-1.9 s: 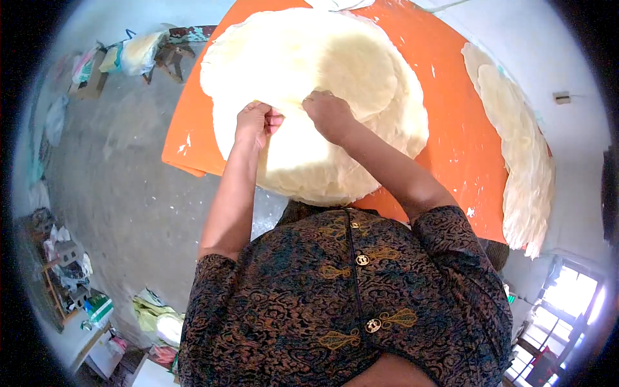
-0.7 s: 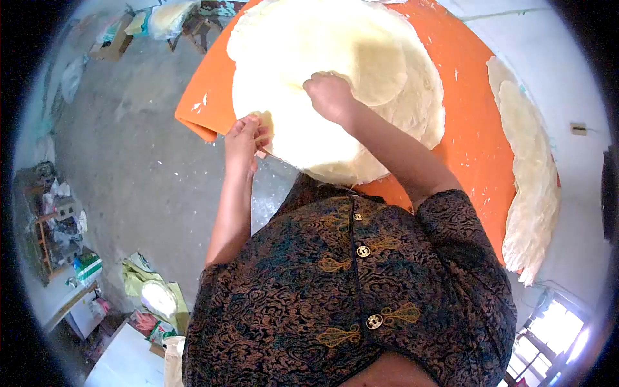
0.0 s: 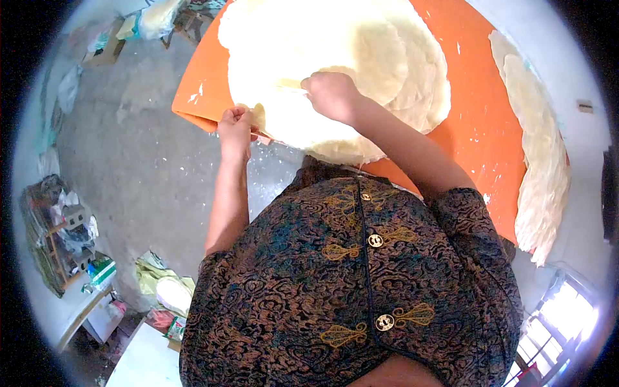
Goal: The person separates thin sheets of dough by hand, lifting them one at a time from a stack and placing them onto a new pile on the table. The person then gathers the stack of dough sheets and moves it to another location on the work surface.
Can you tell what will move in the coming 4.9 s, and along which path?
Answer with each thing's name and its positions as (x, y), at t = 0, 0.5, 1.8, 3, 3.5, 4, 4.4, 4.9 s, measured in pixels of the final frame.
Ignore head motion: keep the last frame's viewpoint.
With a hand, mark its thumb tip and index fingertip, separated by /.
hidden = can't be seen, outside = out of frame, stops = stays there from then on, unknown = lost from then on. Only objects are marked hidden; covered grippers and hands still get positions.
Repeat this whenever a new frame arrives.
stack of round dough sheets: (319, 63) (315, 62) (316, 73) (335, 43) (425, 33) (472, 163) (474, 165) (471, 155)
left hand: (250, 110)/(248, 111) (253, 108)/(251, 110) (252, 101)/(263, 99) (292, 107)/(300, 102) (372, 81)/(391, 96) (446, 148)/(443, 144) (443, 154)/(440, 148) (398, 160)/(400, 166)
right hand: (313, 96)/(314, 95) (311, 103)/(311, 101) (312, 124)/(311, 119) (334, 99)/(331, 98) (533, 32)/(521, 27) (481, 203)/(477, 200) (477, 210)/(474, 208) (424, 144)/(442, 120)

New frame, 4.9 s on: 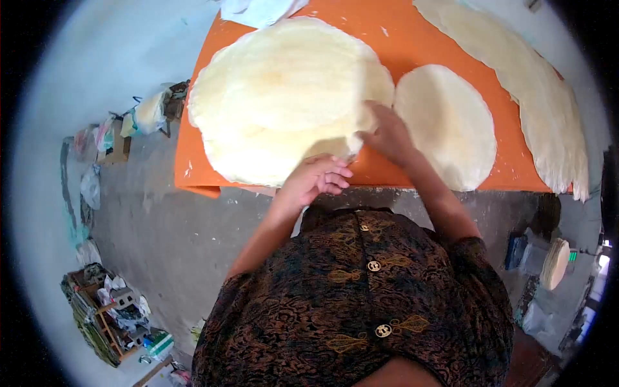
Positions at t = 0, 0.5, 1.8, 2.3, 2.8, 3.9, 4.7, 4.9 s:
stack of round dough sheets: hidden (274, 86) (239, 80) (306, 67) (280, 58) (267, 75) (273, 51) (277, 52)
left hand: (335, 158)/(342, 164) (220, 157)/(228, 157) (259, 146)/(261, 141) (250, 147)/(249, 143) (250, 148)/(247, 144) (236, 131)/(254, 138) (236, 88)/(234, 88) (235, 85)/(232, 84)
right hand: (360, 133)/(366, 102) (304, 130)/(296, 108) (251, 58)/(256, 62) (343, 2)/(345, 7) (283, 89)/(276, 85) (294, 66)/(305, 67) (262, 81)/(262, 83) (257, 84)/(259, 86)

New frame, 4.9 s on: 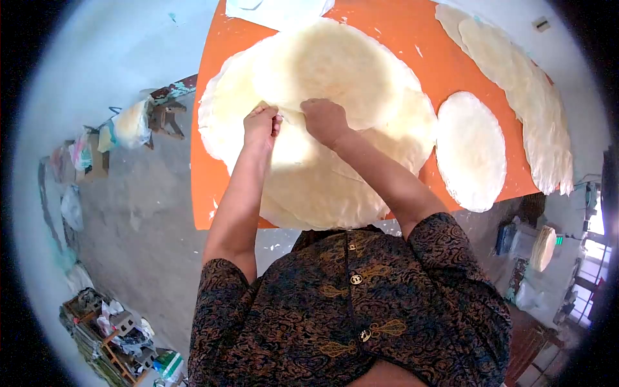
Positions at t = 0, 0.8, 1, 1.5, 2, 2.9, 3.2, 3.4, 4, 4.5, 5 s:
stack of round dough sheets: (334, 75) (363, 59) (368, 95) (371, 120) (367, 114) (324, 142) (321, 148) (319, 148) (324, 137) (313, 118) (306, 79)
left hand: (277, 110)/(273, 109) (313, 157)/(314, 156) (320, 161)/(319, 158) (325, 165)/(324, 164) (318, 167)/(321, 168) (266, 202)/(267, 200) (275, 204)/(275, 203) (276, 200)/(278, 199) (272, 188)/(293, 195) (257, 187)/(270, 188) (239, 176)/(242, 173)
right hand: (310, 113)/(310, 114) (393, 39)/(389, 39) (378, 142)/(371, 137) (368, 175)/(368, 159) (369, 165)/(366, 156) (326, 200)/(326, 198) (324, 203)/(322, 201) (317, 206)/(316, 201) (327, 182)/(329, 171) (368, 13)/(362, 6) (321, 70)/(319, 68)

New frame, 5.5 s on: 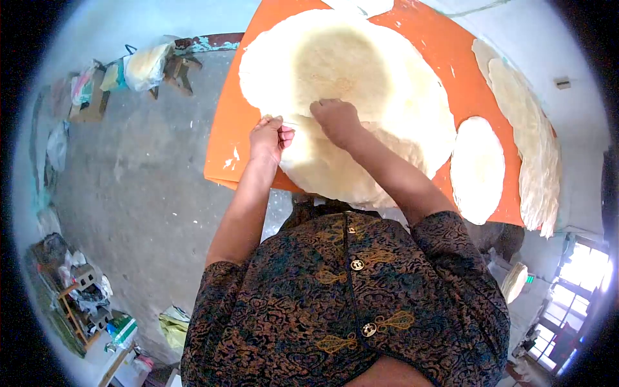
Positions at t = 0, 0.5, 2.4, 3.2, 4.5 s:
stack of round dough sheets: (339, 75) (338, 74) hidden (377, 125) (482, 177)
right hand: (323, 111)/(321, 109) (313, 122)/(311, 116) unknown

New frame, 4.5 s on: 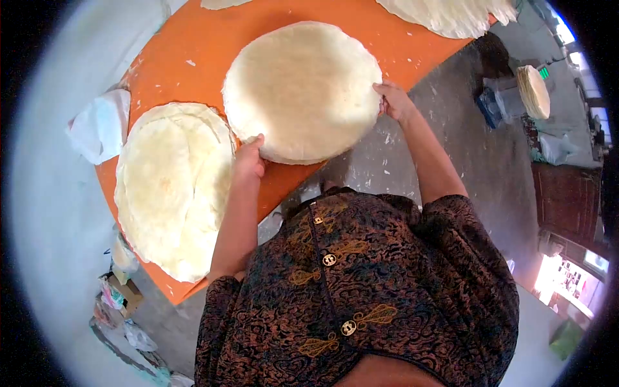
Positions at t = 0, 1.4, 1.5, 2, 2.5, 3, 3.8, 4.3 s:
stack of round dough sheets: (303, 92) (280, 99) stops
thin round dough sheet: hidden (135, 209) (154, 211) (166, 227) (164, 243) (149, 259) (164, 247) (155, 250)
left hand: (261, 134)/(263, 134) (147, 242)/(147, 233) (151, 238)/(152, 229) (186, 278)/(187, 277) (182, 280)/(184, 283) (181, 280)/(184, 277) (183, 285)/(185, 273) (173, 278)/(180, 268)
right hand: (373, 85)/(370, 86) (148, 208)/(151, 202) (162, 212)/(165, 207) (178, 229)/(178, 221) (177, 245)/(176, 243) (99, 244)/(97, 239) (198, 272)/(191, 271) (192, 268)/(189, 260)

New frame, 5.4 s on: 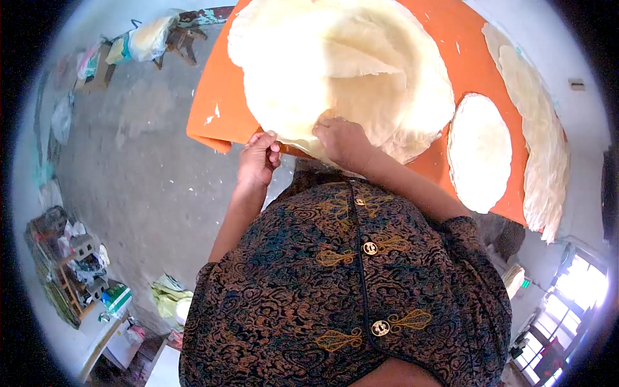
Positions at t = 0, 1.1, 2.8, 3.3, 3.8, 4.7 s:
thin round dough sheet: (334, 87) outside outside (398, 34) (383, 30) (388, 31)
left hand: (273, 133)/(271, 135) (268, 106)/(276, 107) (320, 77)/(322, 78) (324, 63)/(328, 61) (321, 45)/(322, 47) (331, 31)/(331, 33)
right hand: (327, 138)/(321, 134) outside outside (385, 67)/(381, 65) (363, 53)/(361, 54) (356, 54)/(357, 54)

